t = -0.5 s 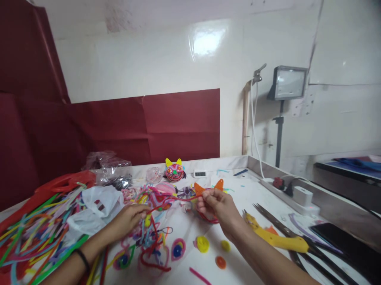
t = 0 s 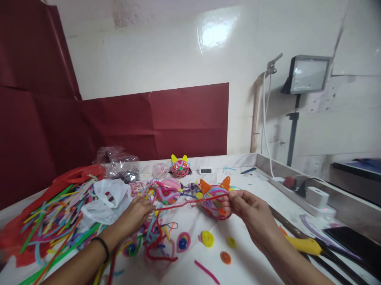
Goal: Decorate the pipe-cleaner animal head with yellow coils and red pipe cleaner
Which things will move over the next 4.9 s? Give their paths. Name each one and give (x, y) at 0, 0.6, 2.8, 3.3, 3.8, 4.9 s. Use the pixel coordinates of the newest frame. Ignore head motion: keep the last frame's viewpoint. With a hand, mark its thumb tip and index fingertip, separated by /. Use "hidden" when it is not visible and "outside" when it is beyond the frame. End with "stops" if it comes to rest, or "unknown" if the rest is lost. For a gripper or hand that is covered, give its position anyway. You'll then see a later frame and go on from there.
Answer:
red pipe cleaner with hooked end: (176, 206) (187, 196) (194, 226) (195, 233) (200, 236) (213, 221)
left hand: (151, 211)/(156, 214) (147, 195)/(156, 193) (197, 232)/(202, 240) (205, 234)/(208, 244) (210, 238)/(216, 247) (206, 217)/(211, 229)
right hand: (227, 192)/(227, 197) (237, 201)/(232, 205) unknown

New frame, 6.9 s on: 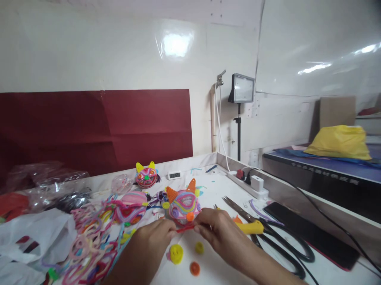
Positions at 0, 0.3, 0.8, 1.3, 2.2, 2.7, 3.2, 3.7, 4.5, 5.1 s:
red pipe cleaner with hooked end: (179, 230) (180, 209) (192, 198) (210, 201) (208, 209) (204, 209) (210, 212) (222, 219) (185, 251) (134, 242)
left hand: (170, 228)/(179, 238) (177, 208)/(179, 218) (201, 194)/(190, 200) (216, 203)/(209, 210) (204, 212)/(201, 227) (199, 216)/(200, 231) (188, 193)/(181, 188) (180, 202)/(179, 214) (140, 266)/(139, 279) outside
right hand: (198, 227)/(194, 236) (197, 201)/(197, 205) (203, 174)/(203, 181) (221, 166)/(220, 173) (223, 167)/(228, 176) (203, 198)/(200, 203) (202, 210)/(207, 222) (205, 213)/(212, 226) (199, 248)/(200, 264) (124, 233)/(126, 229)

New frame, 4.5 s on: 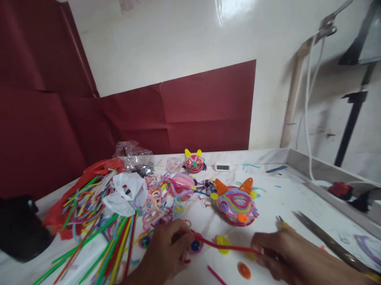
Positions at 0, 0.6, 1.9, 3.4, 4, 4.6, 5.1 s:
red pipe cleaner with hooked end: (238, 249) (188, 216) (188, 216) (188, 216) (188, 216) hidden hidden
long straight red pipe cleaner: (131, 245) (131, 245) (145, 243) (328, 224) (316, 222) (323, 215) (313, 205)
left hand: (191, 235)/(190, 244) (117, 226)/(114, 234) (144, 243)/(145, 256) (235, 211)/(239, 225) (237, 215)/(236, 223) (220, 189)/(225, 190) (221, 189)/(226, 192)
right hand: (253, 251)/(252, 265) (177, 203)/(178, 200) (154, 238)/(145, 249) (269, 213)/(263, 224) (262, 208)/(255, 216) (262, 195)/(253, 198) (257, 193)/(246, 193)

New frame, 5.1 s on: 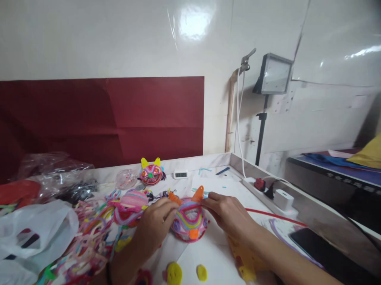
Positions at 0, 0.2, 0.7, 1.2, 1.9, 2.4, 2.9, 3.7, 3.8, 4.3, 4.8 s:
long straight red pipe cleaner: (246, 210) (246, 209) (246, 208) (244, 214) (245, 215) (246, 211) (244, 206) (244, 204) stops
left hand: (174, 209)/(180, 210) (174, 212)/(182, 211) (177, 219)/(184, 213) (179, 218)/(185, 214) (180, 217)/(186, 214) (180, 219)/(185, 214) (176, 216)/(185, 213) (188, 225)/(188, 203) (187, 224)/(190, 205) (185, 213)/(190, 213) (187, 221)/(191, 206)
right hand: (207, 206)/(198, 207) (207, 206)/(199, 207) (206, 206)/(204, 213) (204, 203)/(200, 209) (207, 206)/(204, 210) (199, 205)/(203, 206) stops

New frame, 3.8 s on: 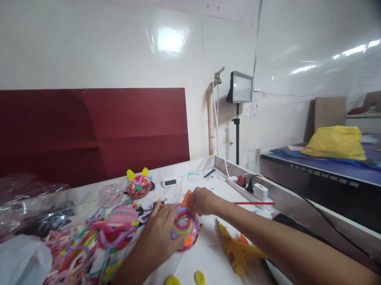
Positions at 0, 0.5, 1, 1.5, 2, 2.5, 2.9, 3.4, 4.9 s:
long straight red pipe cleaner: (231, 203) (229, 201) (229, 202) (229, 201) (217, 215) (223, 219) (191, 255) (210, 253) (180, 249)
left hand: (181, 233)/(182, 212) (178, 222)/(183, 220) (181, 229)/(183, 213) (180, 230)/(183, 222) (181, 232)/(185, 221) stops

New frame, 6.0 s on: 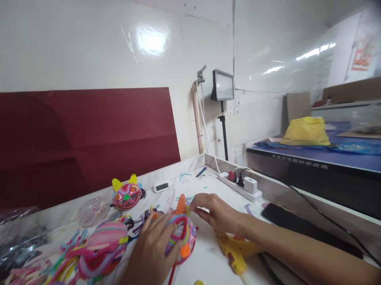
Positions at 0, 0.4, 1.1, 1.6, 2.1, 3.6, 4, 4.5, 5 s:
long straight red pipe cleaner: (178, 253) (178, 254) (174, 267) (175, 265) (173, 268) (139, 228) (140, 226) (143, 223) (140, 224)
left hand: (175, 237)/(180, 229) (175, 238)/(178, 229) (175, 238)/(179, 231) (164, 244)/(177, 226) (165, 235)/(174, 222) (165, 226)/(165, 238) (166, 224)/(166, 236) (162, 229)/(163, 240) (166, 230)/(164, 240)
right hand: (195, 210)/(189, 216) (189, 222)/(184, 225) (182, 234)/(184, 226) (182, 236)/(184, 227) (182, 235)/(186, 228) (184, 234)/(189, 229) stops

